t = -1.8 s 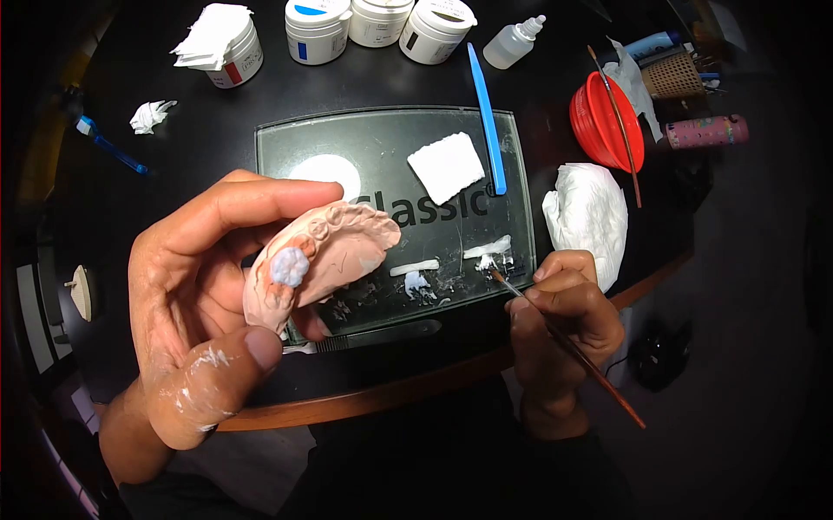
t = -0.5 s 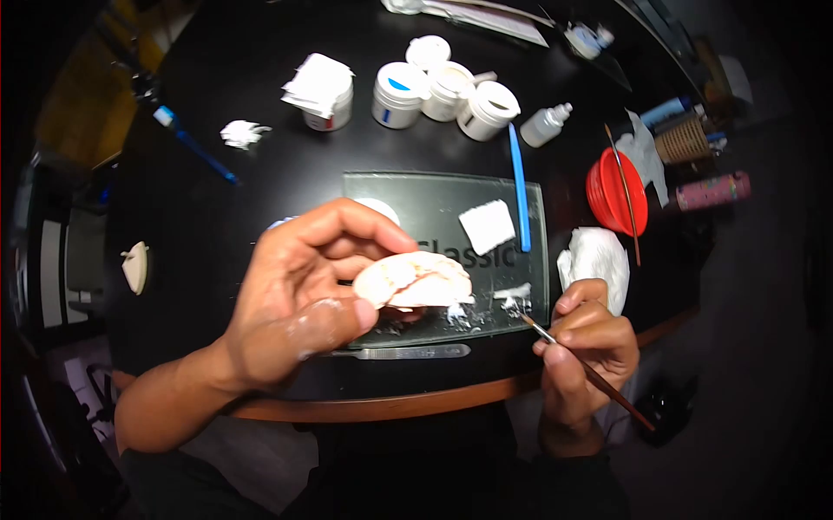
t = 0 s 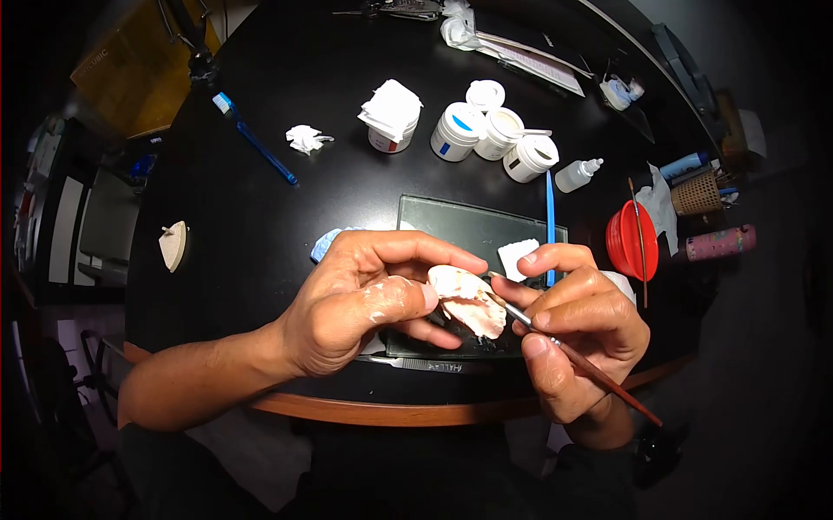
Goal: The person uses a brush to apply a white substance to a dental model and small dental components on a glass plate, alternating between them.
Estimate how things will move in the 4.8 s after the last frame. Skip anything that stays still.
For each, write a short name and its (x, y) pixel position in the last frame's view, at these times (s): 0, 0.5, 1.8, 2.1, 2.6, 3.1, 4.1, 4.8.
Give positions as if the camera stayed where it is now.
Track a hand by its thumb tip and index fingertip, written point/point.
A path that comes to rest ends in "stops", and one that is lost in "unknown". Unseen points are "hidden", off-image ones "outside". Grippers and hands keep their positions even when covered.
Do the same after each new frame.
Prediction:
thick brush with reddish-brown handle: (577, 359) (546, 371) (532, 374) (532, 374) (532, 374) (532, 376) (560, 386) (566, 392)
left hand: (431, 292)/(477, 263) (426, 278)/(481, 264) (426, 284)/(474, 270) (425, 287)/(473, 271) (425, 288)/(473, 269) (424, 291)/(473, 270) (439, 303)/(474, 259) (451, 347)/(479, 253)
right hand: (525, 336)/(534, 318) (496, 344)/(502, 336) (478, 356)/(491, 340) (478, 357)/(493, 341) (476, 358)/(489, 342) (476, 356)/(489, 340) (513, 357)/(528, 350) (519, 360)/(538, 357)

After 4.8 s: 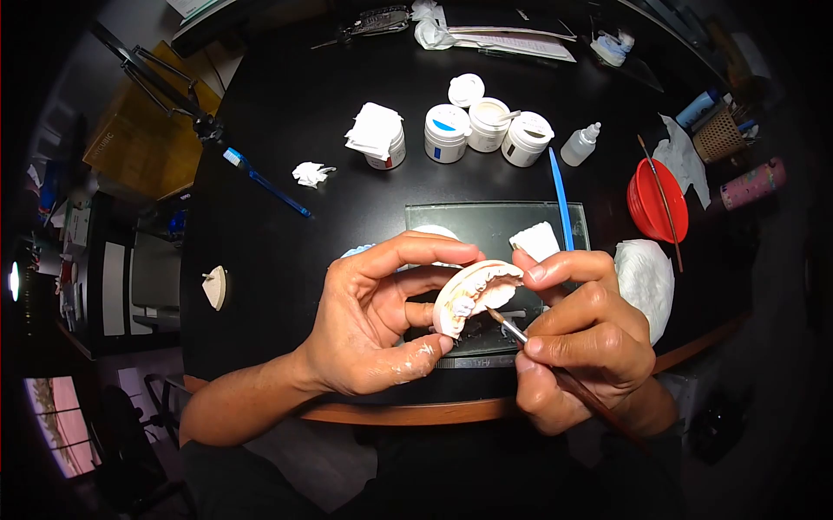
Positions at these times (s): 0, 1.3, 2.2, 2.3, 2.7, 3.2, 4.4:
thick brush with reddish-brown handle: (569, 381) (561, 382) (594, 335) (593, 336) (588, 342) (593, 354) (596, 384)
left hand: (449, 345)/(466, 251) (450, 351)/(475, 258) (455, 338)/(474, 257) (457, 345)/(477, 258) (456, 363)/(475, 265) (456, 361)/(473, 264) (460, 337)/(455, 243)
right hand: (519, 351)/(529, 347) (514, 353)/(522, 351) (539, 323)/(551, 312) (539, 325)/(551, 314) (537, 332)/(551, 322) (548, 334)/(563, 327) (573, 348)/(577, 348)

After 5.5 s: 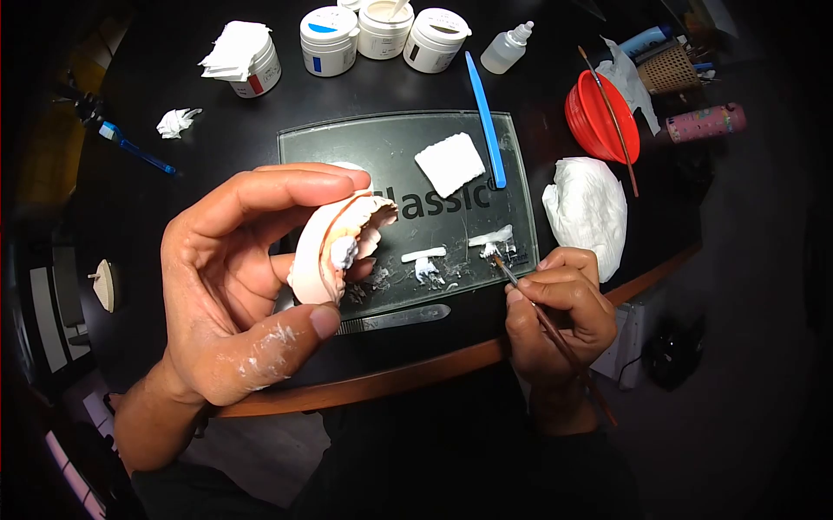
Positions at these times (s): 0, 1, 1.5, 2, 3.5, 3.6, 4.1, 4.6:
pink dental arch model: (335, 243) (317, 245) (315, 252) (317, 254) (330, 267) (331, 270) (322, 268) (324, 269)
thick brush with reddish-brown handle: (554, 337) (554, 346) (575, 340) (570, 339) (572, 352) (555, 369) (497, 371) (485, 373)
left hand: (331, 309)/(332, 167) (355, 299)/(304, 171) (361, 297)/(298, 170) (363, 301)/(302, 179) (372, 310)/(315, 202) (368, 314)/(312, 200) (371, 301)/(307, 199) unknown
right hand: (513, 295)/(521, 290) (526, 302)/(538, 299) (538, 298)/(547, 293) (535, 298)/(545, 294) (531, 313)/(539, 303) (512, 332)/(520, 321) (438, 342)/(455, 331) (425, 343)/(447, 339)

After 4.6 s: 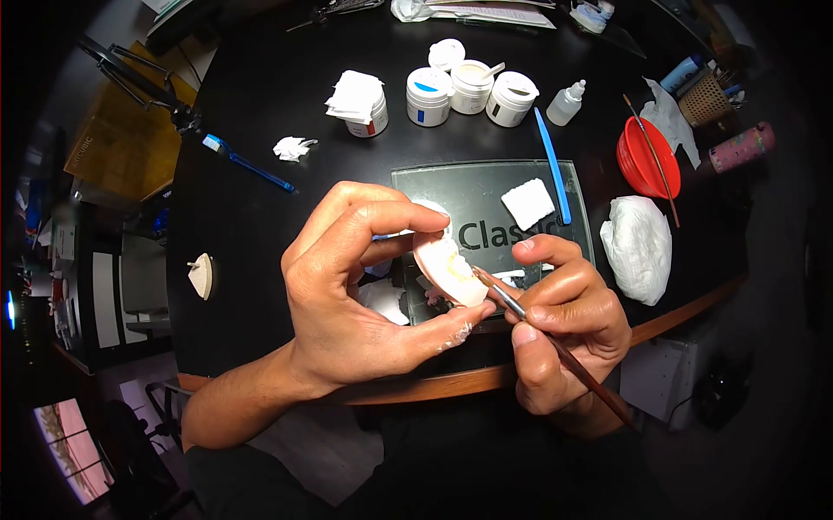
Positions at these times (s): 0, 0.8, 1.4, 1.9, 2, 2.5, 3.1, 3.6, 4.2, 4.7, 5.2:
pink dental arch model: (448, 268) (447, 270) (448, 269) (448, 270) (448, 270) (448, 271) (449, 271) (450, 270) (440, 255) stops
thick brush with reddish-brown handle: (556, 346) (555, 346) (556, 347) (556, 347) (556, 347) (555, 347) (556, 348) (660, 292) (732, 231) (707, 332) (581, 313)
right hand: (514, 326)/(532, 317) (514, 325)/(531, 320) (512, 325)/(529, 320) (514, 327)/(531, 320) (513, 326)/(530, 319) (514, 325)/(530, 321) (515, 324)/(530, 320) (633, 246)/(649, 235) (696, 198)/(698, 199) (701, 289)/(684, 281) (476, 295)/(501, 244)

